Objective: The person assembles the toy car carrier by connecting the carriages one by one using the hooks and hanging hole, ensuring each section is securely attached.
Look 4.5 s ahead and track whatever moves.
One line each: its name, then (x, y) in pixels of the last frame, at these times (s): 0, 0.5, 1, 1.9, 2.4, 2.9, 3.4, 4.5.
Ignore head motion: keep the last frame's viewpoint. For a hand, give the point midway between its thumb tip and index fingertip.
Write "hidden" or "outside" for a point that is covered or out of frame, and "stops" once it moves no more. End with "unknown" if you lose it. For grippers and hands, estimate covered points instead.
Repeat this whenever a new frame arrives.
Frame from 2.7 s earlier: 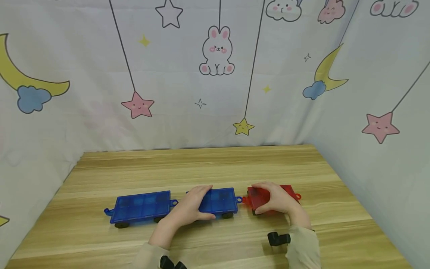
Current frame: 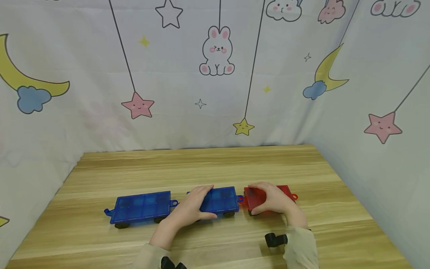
right hand: (245, 196) (245, 196) (245, 196) (245, 196) (244, 196) (234, 195) (214, 196) (209, 199)

